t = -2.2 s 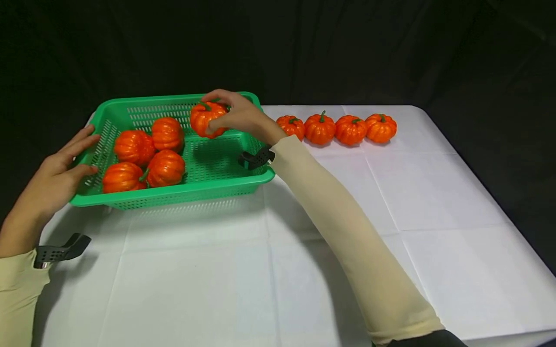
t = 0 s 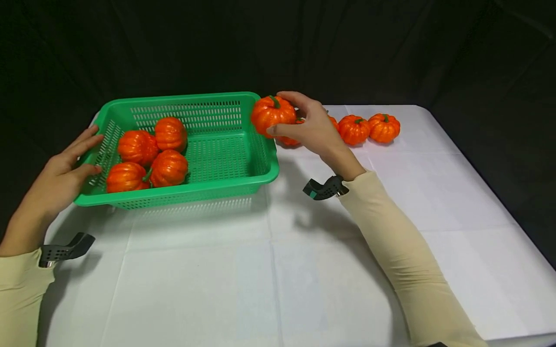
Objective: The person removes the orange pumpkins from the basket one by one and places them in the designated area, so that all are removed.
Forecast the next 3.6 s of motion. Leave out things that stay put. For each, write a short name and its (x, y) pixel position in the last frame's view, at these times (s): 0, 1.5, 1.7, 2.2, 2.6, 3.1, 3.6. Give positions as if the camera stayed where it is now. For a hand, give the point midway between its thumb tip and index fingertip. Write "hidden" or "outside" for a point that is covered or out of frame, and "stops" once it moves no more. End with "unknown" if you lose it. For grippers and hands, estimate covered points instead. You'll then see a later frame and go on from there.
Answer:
small orange pumpkin: (274, 117) (296, 147) (298, 148) (296, 149) stops
right hand: (284, 115) (305, 144) (306, 146) (306, 148) (306, 147) (297, 129) unknown

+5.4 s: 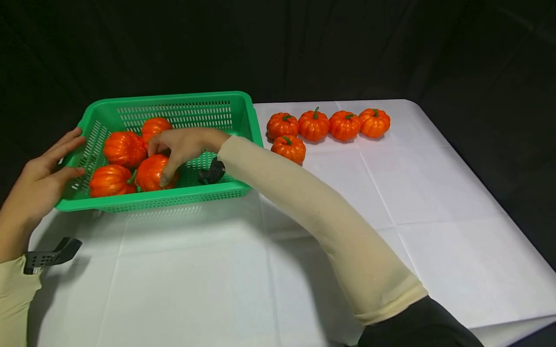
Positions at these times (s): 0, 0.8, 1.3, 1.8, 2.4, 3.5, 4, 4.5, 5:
small orange pumpkin: (156, 173) (156, 163) (163, 159) (170, 157) (164, 149) (179, 133) (218, 126) (253, 127) (291, 124)
right hand: (172, 172) (169, 160) (175, 157) (186, 158) (176, 154) (187, 135) (228, 127) (262, 127) (298, 123)

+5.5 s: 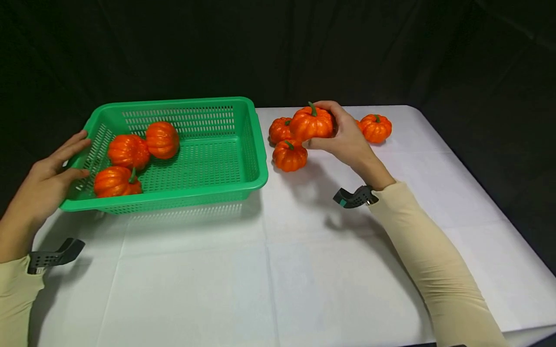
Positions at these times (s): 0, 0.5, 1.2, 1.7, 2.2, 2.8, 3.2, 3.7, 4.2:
small orange pumpkin: (312, 126) (320, 132) (325, 146) (324, 151) stops
right hand: (317, 127) (326, 133) (331, 146) (331, 150) (330, 152) (332, 144) (318, 125) (244, 102) unknown

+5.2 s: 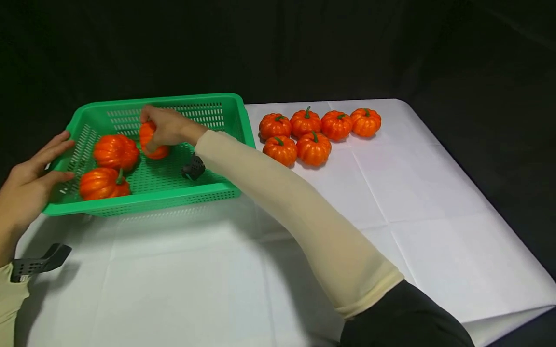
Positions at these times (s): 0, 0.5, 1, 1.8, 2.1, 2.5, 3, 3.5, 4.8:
small orange pumpkin: (155, 141) (157, 141) (159, 141) (150, 128) (150, 130) (153, 134) (165, 135) (189, 141) (273, 126)
right hand: (161, 139) (165, 144) (169, 144) (162, 131) (163, 133) (165, 136) (177, 138) (197, 142) (280, 126)

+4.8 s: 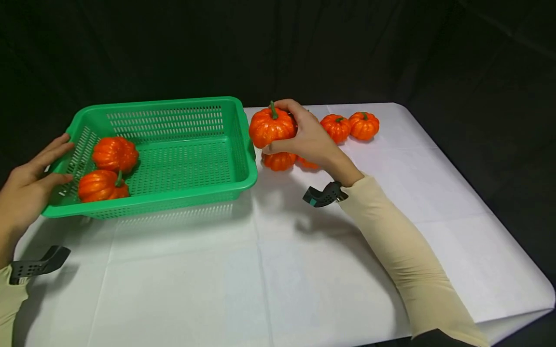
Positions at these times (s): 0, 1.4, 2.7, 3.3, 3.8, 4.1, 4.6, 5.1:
small orange pumpkin: (272, 129) (340, 127) (346, 149) stops
right hand: (279, 129) (343, 127) (352, 146) (352, 145) (353, 146) (352, 146) (355, 138) (339, 113)

